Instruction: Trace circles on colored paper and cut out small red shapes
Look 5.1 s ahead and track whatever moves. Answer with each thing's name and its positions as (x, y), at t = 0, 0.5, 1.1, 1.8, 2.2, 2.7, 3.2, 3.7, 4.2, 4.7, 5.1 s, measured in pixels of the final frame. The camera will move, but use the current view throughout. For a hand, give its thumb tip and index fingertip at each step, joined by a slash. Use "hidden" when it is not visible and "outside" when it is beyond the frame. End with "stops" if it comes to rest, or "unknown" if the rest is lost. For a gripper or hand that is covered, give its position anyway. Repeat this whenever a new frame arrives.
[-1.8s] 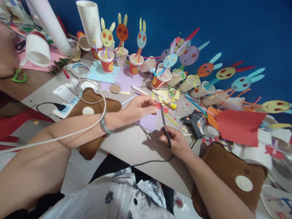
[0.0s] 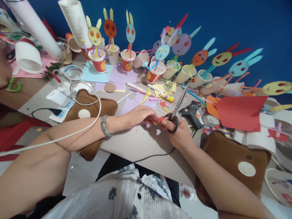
black-handled scissors: (175, 113) (173, 115) (163, 120) (159, 122) (159, 121) (159, 121) (159, 121) (159, 121) (164, 120) (165, 120) (174, 117)
small red paper cutout: (160, 120) (159, 121) (156, 107) (158, 108) (158, 108) (158, 107) (158, 107) (158, 107) (156, 107) (156, 111) (157, 123)
left hand: (156, 115)/(157, 122) (158, 122)/(156, 121) (159, 108)/(151, 106) (159, 109)/(153, 112) (161, 109)/(154, 113) (162, 109)/(154, 112) (162, 109)/(154, 112) (161, 108)/(153, 111) (158, 108)/(151, 110) (157, 112)/(149, 108) (157, 125)/(153, 116)
right hand: (160, 119)/(161, 123) (159, 121)/(161, 125) (153, 132)/(154, 127) (151, 133)/(152, 133) (152, 131)/(153, 133) (152, 131)/(153, 133) (152, 131)/(155, 133) (153, 130)/(154, 133) (158, 130)/(158, 132) (156, 129)/(159, 131) (158, 123)/(159, 123)

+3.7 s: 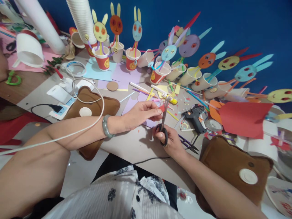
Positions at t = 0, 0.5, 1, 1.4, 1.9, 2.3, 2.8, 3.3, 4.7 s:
black-handled scissors: (163, 123) (168, 122) (169, 122) (179, 120) (180, 120) (179, 119) (163, 124) stops
small red paper cutout: (163, 109) (161, 109) (160, 113) (160, 125) (164, 123) (161, 117) (161, 112) stops
left hand: (166, 110)/(157, 113) (162, 110)/(155, 111) (161, 114)/(153, 109) (160, 127)/(156, 118) (165, 128)/(161, 124) (163, 118)/(159, 118) (163, 110)/(157, 112) (165, 111)/(157, 112) (163, 112)/(158, 112)
right hand: (156, 132)/(156, 136) (161, 132)/(160, 134) (159, 131)/(161, 133) (161, 125)/(162, 125) (163, 124)/(164, 128) (163, 125)/(164, 128) (156, 137)/(156, 133) (157, 137)/(156, 135) (157, 137)/(158, 137)

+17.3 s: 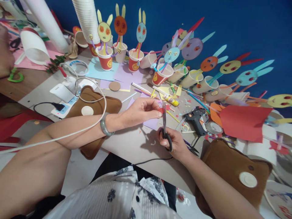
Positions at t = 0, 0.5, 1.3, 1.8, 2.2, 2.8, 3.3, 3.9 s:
black-handled scissors: (165, 127) (165, 127) (166, 127) (165, 127) (165, 127) (165, 127) (165, 127) (177, 123)
small red paper cutout: (162, 111) (161, 110) (162, 108) (162, 110) (162, 110) (161, 110) (161, 108) (159, 104)
left hand: (163, 114)/(155, 114) (162, 113)/(154, 113) (163, 99)/(160, 112) (165, 112)/(156, 114) (163, 113)/(154, 114) (163, 113)/(154, 114) (163, 111)/(157, 112) (159, 105)/(156, 108)
right hand: (161, 142)/(162, 141) (160, 142)/(161, 141) (161, 141)/(162, 141) (160, 141)/(161, 141) (160, 141)/(162, 141) (160, 142)/(162, 142) (160, 141)/(162, 141) (167, 136)/(167, 137)

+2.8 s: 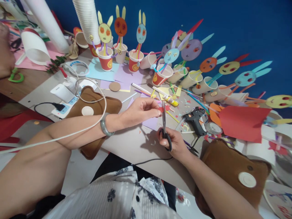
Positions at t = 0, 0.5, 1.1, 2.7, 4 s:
black-handled scissors: (164, 127) (164, 127) (177, 123) (186, 122) (195, 120)
small red paper cutout: (161, 110) (161, 109) (159, 104) hidden hidden
left hand: (163, 113)/(154, 114) (162, 112)/(156, 112) (158, 105)/(156, 108) unknown
right hand: (160, 142)/(162, 142) (159, 141)/(162, 141) (167, 136)/(167, 137) (173, 127)/(171, 129) (186, 123)/(177, 126)

